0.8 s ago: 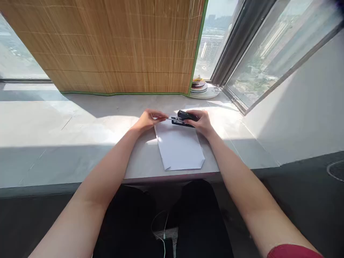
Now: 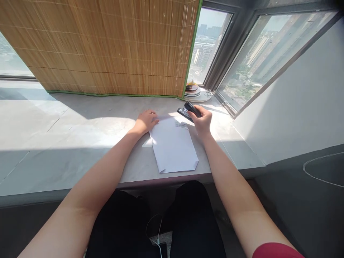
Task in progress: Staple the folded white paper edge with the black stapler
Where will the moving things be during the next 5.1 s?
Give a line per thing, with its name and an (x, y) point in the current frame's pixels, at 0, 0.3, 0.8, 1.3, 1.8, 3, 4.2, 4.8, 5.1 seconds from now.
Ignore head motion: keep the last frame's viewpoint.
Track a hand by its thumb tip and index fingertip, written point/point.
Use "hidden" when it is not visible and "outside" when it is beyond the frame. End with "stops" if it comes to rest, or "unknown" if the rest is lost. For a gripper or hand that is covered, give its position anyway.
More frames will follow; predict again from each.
black stapler: (189, 112) (193, 115) (191, 121) (186, 121) (184, 120) (180, 122) (166, 121) (167, 127) (164, 126)
folded white paper: (173, 145) (167, 141) (166, 140) (164, 145) stops
left hand: (158, 120)/(158, 118) (152, 114)/(152, 117) (152, 116)/(152, 115) (175, 138)/(179, 128) (174, 140)/(178, 131) (173, 139)/(178, 131) (143, 101)/(144, 113) (125, 107)/(133, 115) (119, 114)/(127, 119)
right hand: (188, 111)/(188, 108) (190, 115)/(192, 111) (190, 122)/(188, 117) (183, 119)/(178, 116) (181, 117)/(176, 115) (177, 122)/(172, 123) (165, 124)/(167, 121) (183, 115)/(186, 124) (166, 136)/(164, 123)

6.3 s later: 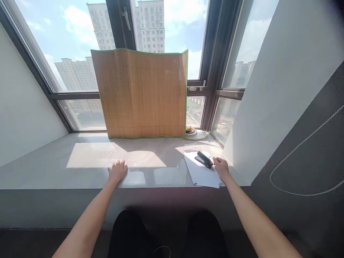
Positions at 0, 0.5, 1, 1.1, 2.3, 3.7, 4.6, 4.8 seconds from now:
black stapler: (204, 160) (204, 160) (202, 159) (203, 160) (204, 161) (154, 163) stops
folded white paper: (203, 170) (203, 170) (203, 170) (203, 170) (203, 170) (149, 174) stops
right hand: (213, 158)/(216, 164) (211, 159)/(214, 165) (204, 160)/(206, 162) (205, 160)/(206, 162) (217, 151)/(218, 158) (149, 157)/(148, 151) (174, 158)/(175, 161) (153, 164)/(155, 160)

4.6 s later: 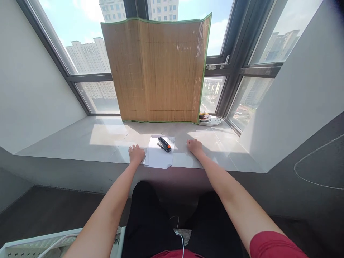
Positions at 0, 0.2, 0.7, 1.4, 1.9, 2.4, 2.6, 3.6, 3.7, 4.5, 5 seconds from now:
black stapler: (164, 145) (164, 144) (179, 146) (183, 145) (183, 148) (182, 148) (181, 147) (177, 145) (181, 143) (181, 146) (182, 149)
folded white paper: (160, 153) (160, 153) (177, 155) (180, 152) stops
small strip of staples: hidden hidden hidden hidden hidden hidden hidden (161, 151) (159, 152) (169, 149) (201, 136)
left hand: (140, 149)/(137, 146) (140, 149)/(137, 147) (140, 149)/(139, 147) (172, 153)/(173, 147) (172, 153)/(171, 147) (171, 154)/(170, 146) (171, 154)/(170, 147) (158, 145)/(163, 141) (156, 146)/(161, 141) (163, 140)/(173, 139) (157, 151)/(150, 147)
right hand: (185, 141)/(186, 144) (165, 145)/(166, 141) (181, 149)/(180, 143) (186, 148)/(185, 143) (194, 142)/(190, 147) (192, 141)/(190, 147) (182, 149)/(182, 145) (181, 148)/(178, 144) (182, 147)/(183, 143) (169, 149)/(171, 150) (203, 136)/(202, 136)

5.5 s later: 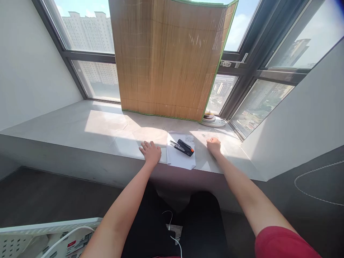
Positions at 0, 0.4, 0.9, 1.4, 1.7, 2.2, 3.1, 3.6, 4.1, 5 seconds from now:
black stapler: (184, 148) (184, 148) (184, 148) (184, 148) (184, 148) (184, 148) (183, 146) (183, 146) (183, 146) (201, 141)
left hand: (157, 147)/(150, 143) (156, 140)/(156, 138) (162, 134)/(166, 129) (159, 139)/(162, 140) (160, 141)/(163, 141) (161, 142)/(164, 141) (167, 138)/(169, 136) (172, 143)/(175, 144) (170, 143)/(173, 140) (173, 141)/(170, 140)
right hand: (208, 141)/(207, 142) (205, 150)/(204, 152) (204, 150)/(203, 153) (204, 149)/(204, 153) (204, 150)/(203, 152) (200, 146)/(200, 151) (184, 149)/(184, 145) (184, 149)/(184, 145) (184, 149)/(184, 144) (201, 142)/(203, 139)

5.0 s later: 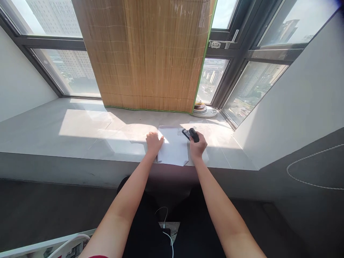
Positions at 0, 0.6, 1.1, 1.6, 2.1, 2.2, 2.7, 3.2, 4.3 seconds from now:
black stapler: (191, 135) (194, 139) (195, 138) (194, 138) (193, 138) (193, 138) (193, 138) (193, 138) (200, 134)
folded white paper: (173, 146) (175, 148) (178, 152) stops
left hand: (162, 137)/(159, 136) (169, 140)/(171, 138) (191, 156)/(192, 144) stops
right hand: (192, 137)/(193, 132) (196, 141)/(193, 133) (197, 140)/(192, 130) (196, 140)/(190, 131) (195, 139)/(190, 132) (196, 139)/(190, 132) (196, 139)/(190, 133) (196, 140)/(190, 134) (205, 140)/(204, 134)

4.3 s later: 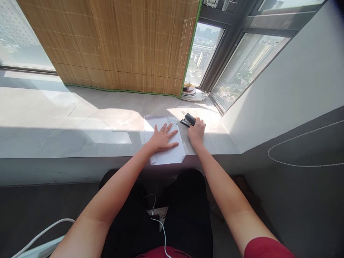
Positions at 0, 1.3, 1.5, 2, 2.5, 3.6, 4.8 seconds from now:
black stapler: (188, 120) (164, 131) (164, 131) (178, 129) (181, 130) stops
folded white paper: (164, 140) (164, 140) (164, 140) (178, 141) (183, 140) (178, 139) (132, 139)
left hand: (179, 144)/(178, 130) (116, 125)/(113, 123) (116, 125)/(113, 124) (116, 125)/(113, 123) (116, 125)/(113, 122) (117, 125)/(112, 118) (111, 120)/(113, 118)

